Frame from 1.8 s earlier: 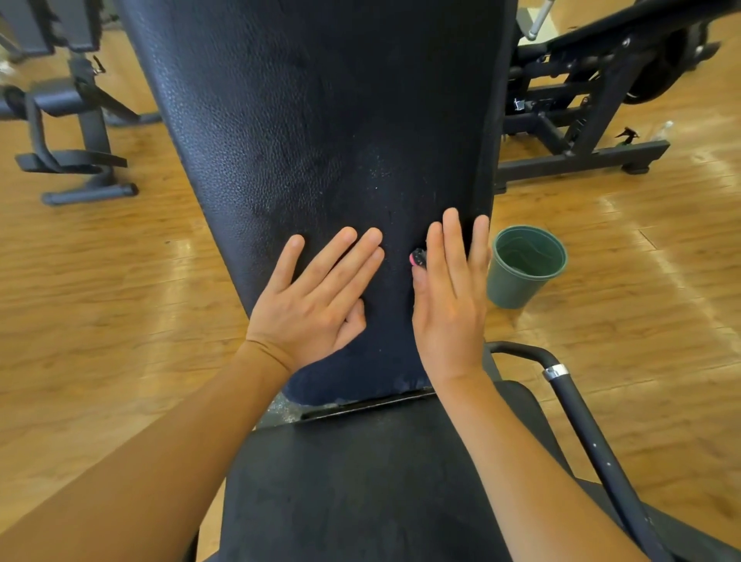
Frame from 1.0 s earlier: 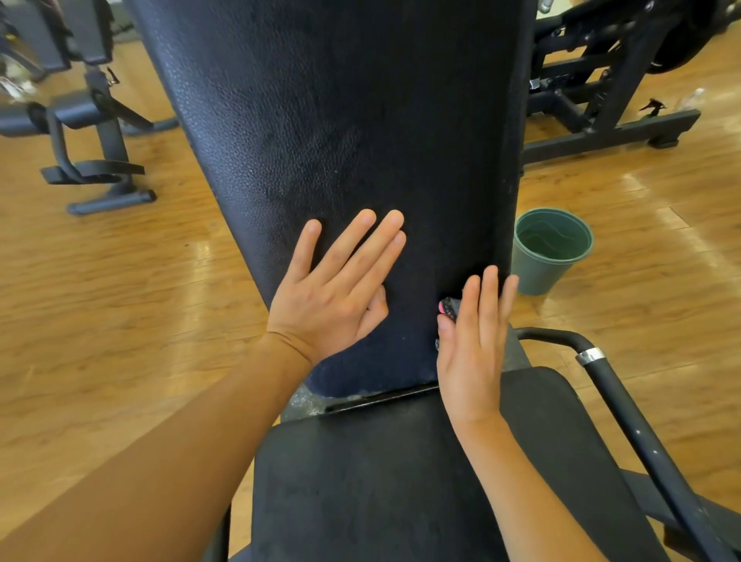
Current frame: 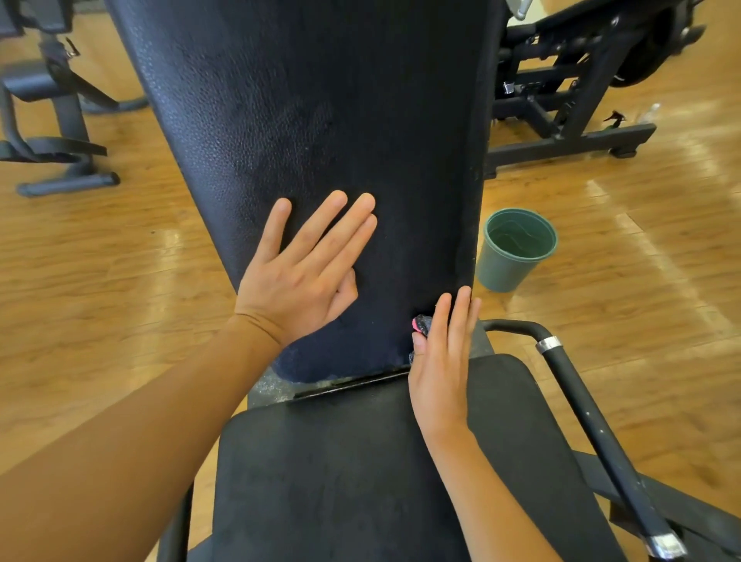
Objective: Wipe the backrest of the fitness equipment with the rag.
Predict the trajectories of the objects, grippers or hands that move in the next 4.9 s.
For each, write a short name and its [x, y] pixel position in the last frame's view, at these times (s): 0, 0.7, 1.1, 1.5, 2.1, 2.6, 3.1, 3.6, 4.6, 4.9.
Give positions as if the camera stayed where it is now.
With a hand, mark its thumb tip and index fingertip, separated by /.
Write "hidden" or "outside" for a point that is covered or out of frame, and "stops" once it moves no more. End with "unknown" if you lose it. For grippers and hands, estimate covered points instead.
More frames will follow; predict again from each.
black and pink rag: [421, 326] [432, 312] outside outside outside outside outside outside [452, 14] outside
left hand: [343, 260]/[363, 208] [371, 170]/[386, 100] outside outside outside outside outside outside outside outside
right hand: [420, 331]/[446, 295] [427, 327]/[450, 272] outside outside outside outside outside outside [459, 10]/outside outside

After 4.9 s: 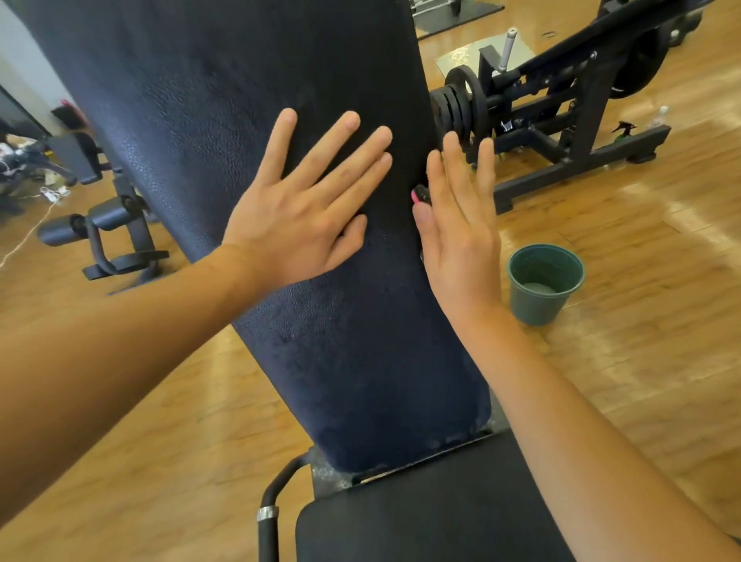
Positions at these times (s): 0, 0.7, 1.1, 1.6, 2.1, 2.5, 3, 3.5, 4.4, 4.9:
black and pink rag: [421, 196] [427, 256] [443, 271] [461, 320] [447, 310] [444, 307] [441, 308] [489, 383] [467, 422] [432, 425]
left hand: [355, 200]/[369, 139] [356, 202]/[373, 144] [354, 201]/[374, 145] [354, 202]/[373, 146] [354, 201]/[374, 150] [354, 205]/[375, 162] [354, 400]/[381, 369] stops
right hand: [426, 200]/[441, 160] [431, 253]/[447, 214] [443, 269]/[468, 231] [463, 323]/[483, 295] [451, 317]/[475, 286] [445, 309]/[468, 278] [447, 315]/[464, 280] [488, 390]/[514, 371] [461, 420]/[494, 411] unknown

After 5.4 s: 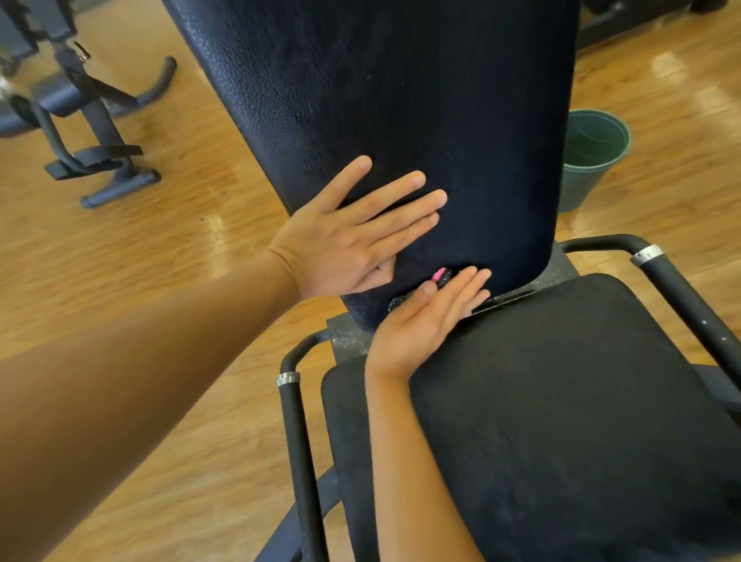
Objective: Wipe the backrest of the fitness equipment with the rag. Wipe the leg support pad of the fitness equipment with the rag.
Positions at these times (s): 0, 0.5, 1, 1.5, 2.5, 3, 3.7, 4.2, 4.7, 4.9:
black and pink rag: [441, 278] [476, 233] outside hidden hidden hidden hidden hidden hidden hidden
left hand: [391, 237]/[430, 195] [398, 194]/[418, 144] outside outside outside outside outside outside unknown
right hand: [435, 287]/[470, 274] [476, 255]/[495, 205] outside unknown

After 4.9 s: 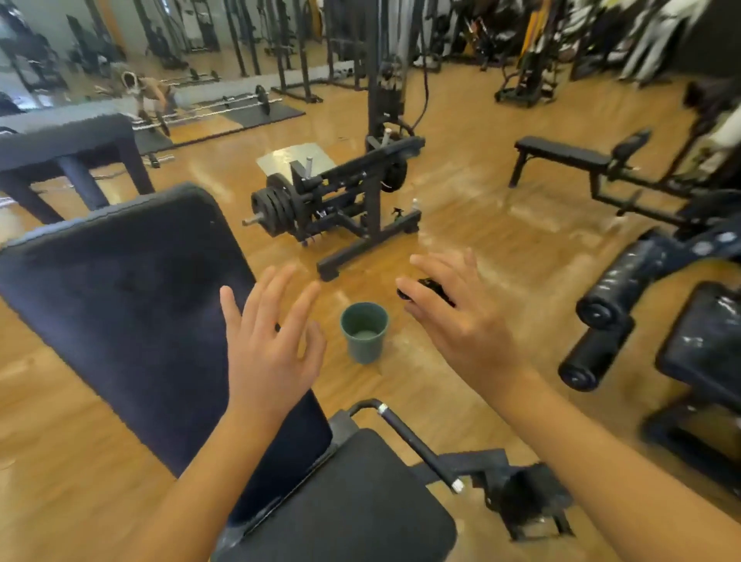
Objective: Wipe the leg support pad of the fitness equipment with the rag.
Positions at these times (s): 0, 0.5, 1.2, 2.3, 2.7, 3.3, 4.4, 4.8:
black and pink rag: [424, 290] outside outside outside outside outside [702, 290] [707, 284]
left hand: [294, 314]/[298, 285] outside outside outside [723, 286]/[727, 278] outside [708, 293]/[697, 278] [711, 280]/[708, 273]
right hand: [404, 299]/[397, 278] outside outside outside [739, 300]/outside outside [720, 293]/[725, 290] [719, 294]/[726, 291]

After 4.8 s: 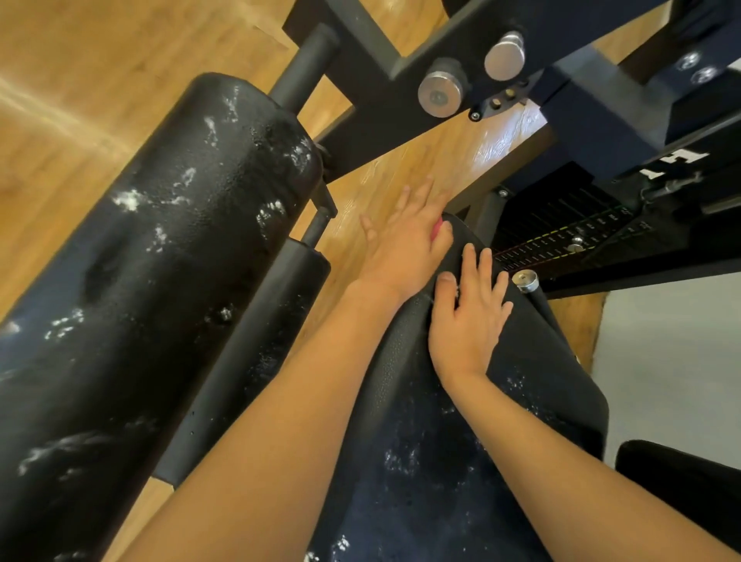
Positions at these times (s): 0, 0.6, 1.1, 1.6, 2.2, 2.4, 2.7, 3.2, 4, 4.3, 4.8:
black and pink rag: [437, 228] [427, 213] [425, 213] [413, 230] [404, 266] [397, 286] [397, 280] [387, 289] [382, 297] [354, 361] [358, 369]
left hand: [445, 219]/[447, 184] [437, 212]/[432, 176] [429, 215]/[418, 170] [423, 230]/[405, 180] [404, 260]/[405, 217] [396, 286]/[392, 241] [396, 275]/[396, 233] [384, 285]/[383, 243] [378, 300]/[370, 258] [352, 357]/[342, 303] [356, 370]/[359, 318]

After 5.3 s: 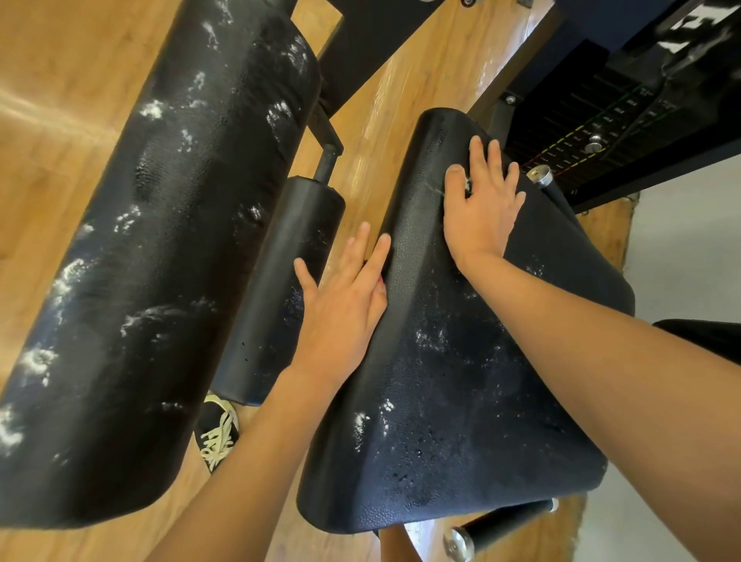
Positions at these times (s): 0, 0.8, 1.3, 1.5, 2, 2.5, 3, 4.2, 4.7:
black and pink rag: [381, 283] [380, 262] [367, 304] [370, 284] [357, 308] [350, 335] [346, 369] [326, 408] [371, 278]
left hand: [377, 279]/[381, 234] [374, 263]/[375, 220] [362, 304]/[360, 255] [365, 287]/[361, 242] [352, 310]/[339, 264] [343, 339]/[336, 294] [337, 373]/[329, 322] [332, 406]/[322, 357] [372, 281]/[350, 234]
right hand: [460, 167]/[477, 140] [440, 334]/[451, 294] [439, 336]/[452, 297] [440, 337]/[452, 296] [439, 337]/[452, 296] [440, 336]/[454, 296] [441, 337]/[453, 295] [452, 319]/[463, 281] [491, 255]/[513, 230]

